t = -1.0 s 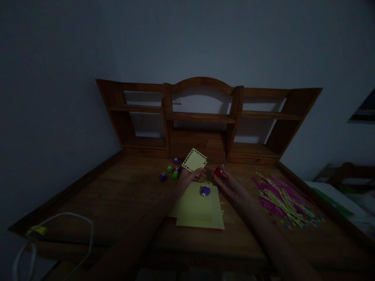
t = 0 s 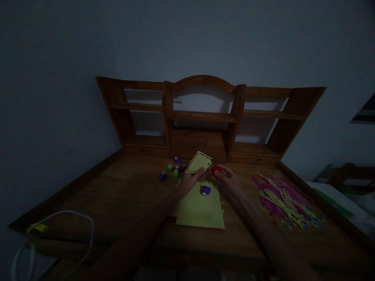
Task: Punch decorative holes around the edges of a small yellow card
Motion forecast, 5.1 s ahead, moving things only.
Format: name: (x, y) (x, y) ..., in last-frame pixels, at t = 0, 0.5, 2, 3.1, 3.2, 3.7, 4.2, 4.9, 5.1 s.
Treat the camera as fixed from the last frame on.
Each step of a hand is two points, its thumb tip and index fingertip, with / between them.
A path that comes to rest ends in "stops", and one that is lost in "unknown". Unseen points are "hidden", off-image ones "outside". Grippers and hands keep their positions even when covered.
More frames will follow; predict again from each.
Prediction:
left hand: (203, 169)/(205, 173) (206, 171)/(205, 177) (208, 173)/(210, 174) (208, 173)/(210, 169) (207, 172)/(210, 168) (204, 170)/(207, 169) (205, 170)/(207, 168) (203, 169)/(205, 167) (201, 167)/(202, 165)
right hand: (217, 173)/(217, 167) (214, 175)/(215, 169) (212, 177)/(212, 174) (211, 176)/(211, 174) (211, 176)/(212, 174) (210, 175)/(211, 172) (212, 174)/(212, 171) stops

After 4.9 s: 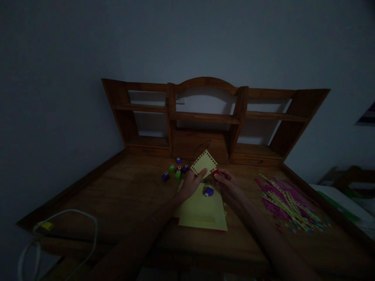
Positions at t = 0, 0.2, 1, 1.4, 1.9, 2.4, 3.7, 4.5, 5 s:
small yellow card with punched edges: (204, 164) (201, 163) (205, 168) (205, 168) (212, 161) (215, 172) (211, 172) (211, 168) (218, 167)
red craft punch: (215, 173) (214, 173) (220, 178) (221, 177) (229, 177) (227, 179) (226, 179) (227, 178) (231, 178)
left hand: (206, 170)/(208, 169) (204, 168)/(205, 167) (208, 172)/(211, 172) (209, 173)/(212, 174) (207, 170)/(205, 160) (212, 178)/(217, 174) (204, 168)/(205, 166) (204, 170)/(208, 167) (207, 168)/(205, 159)

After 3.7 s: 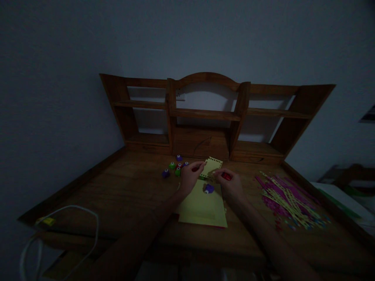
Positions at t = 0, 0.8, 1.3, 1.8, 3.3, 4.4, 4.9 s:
small yellow card with punched edges: (212, 169) (212, 165) (218, 164) (208, 159) (208, 161) hidden (206, 162)
red craft punch: (227, 176) (227, 175) (231, 175) (226, 173) (218, 176) stops
left hand: (204, 165)/(205, 163) (204, 167)/(208, 164) (207, 165)/(205, 156) (207, 169)/(210, 174) (204, 163)/(205, 173) unknown
right hand: (216, 175)/(215, 174) (217, 171)/(215, 171) (221, 170)/(219, 176) (226, 170)/(223, 170) (218, 180)/(215, 173) (229, 164)/(226, 163) unknown

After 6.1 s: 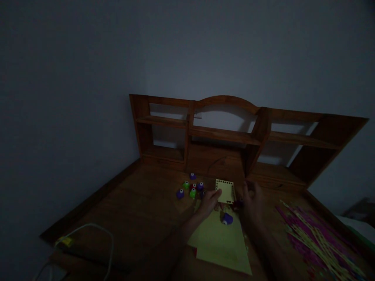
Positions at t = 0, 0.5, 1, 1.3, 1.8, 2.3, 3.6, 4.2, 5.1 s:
small yellow card with punched edges: (225, 192) (225, 191) (226, 191) (221, 185) (219, 181) (222, 183) (219, 184) (221, 185) (224, 188)
green craft punch: (193, 194) (194, 194) (214, 166) (252, 184) (229, 195) stops
right hand: (244, 182)/(243, 178) (191, 191)/(192, 184) (212, 170)/(214, 172) (250, 185)/(250, 182) (230, 202)/(229, 195) (229, 204)/(228, 196) (232, 199)/(229, 195) (231, 199)/(230, 196) (228, 201)/(230, 201)

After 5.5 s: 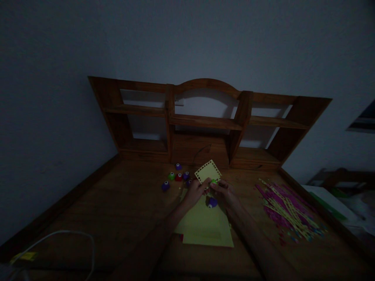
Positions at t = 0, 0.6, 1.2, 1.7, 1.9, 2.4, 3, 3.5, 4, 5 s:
left hand: (210, 180)/(210, 187) (205, 177)/(202, 188) (206, 179)/(203, 190) (207, 179)/(204, 191) (208, 180)/(205, 192) (205, 178)/(202, 186) (205, 177)/(201, 186) (205, 177)/(202, 186) (206, 177)/(203, 186) (201, 174)/(198, 184)
right hand: (212, 185)/(213, 185) (209, 186)/(211, 183) (209, 187)/(211, 186) (209, 187)/(212, 187) (210, 186)/(214, 187) (209, 188)/(210, 186) (207, 188)/(208, 185) (207, 189)/(209, 187) (208, 188)/(209, 187) (207, 191)/(207, 185)

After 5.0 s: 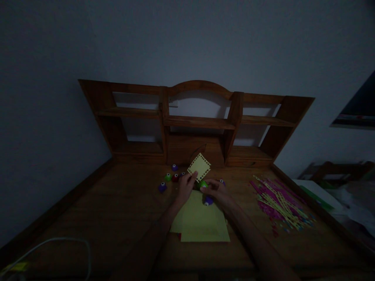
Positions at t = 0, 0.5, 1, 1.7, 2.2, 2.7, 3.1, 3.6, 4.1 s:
small yellow card with punched edges: (199, 167) (195, 165) (193, 164) (191, 165) (206, 174) (207, 174) (187, 167) (201, 172) (204, 179)
green craft punch: (203, 184) (211, 180) (208, 184) hidden hidden hidden hidden hidden hidden
left hand: (196, 173)/(194, 183) (192, 171)/(191, 182) (194, 173)/(193, 182) (198, 175)/(197, 180) (207, 183)/(207, 189) (202, 176)/(203, 178) (186, 168)/(185, 165) (202, 176)/(202, 175) (200, 175)/(202, 172)
right hand: (203, 189)/(203, 184) (212, 178)/(211, 178) (208, 185)/(206, 178) (209, 183)/(207, 180) (215, 177)/(214, 181) (217, 176)/(215, 180) (206, 195)/(209, 192) (208, 184)/(209, 170) (216, 180)/(219, 166)

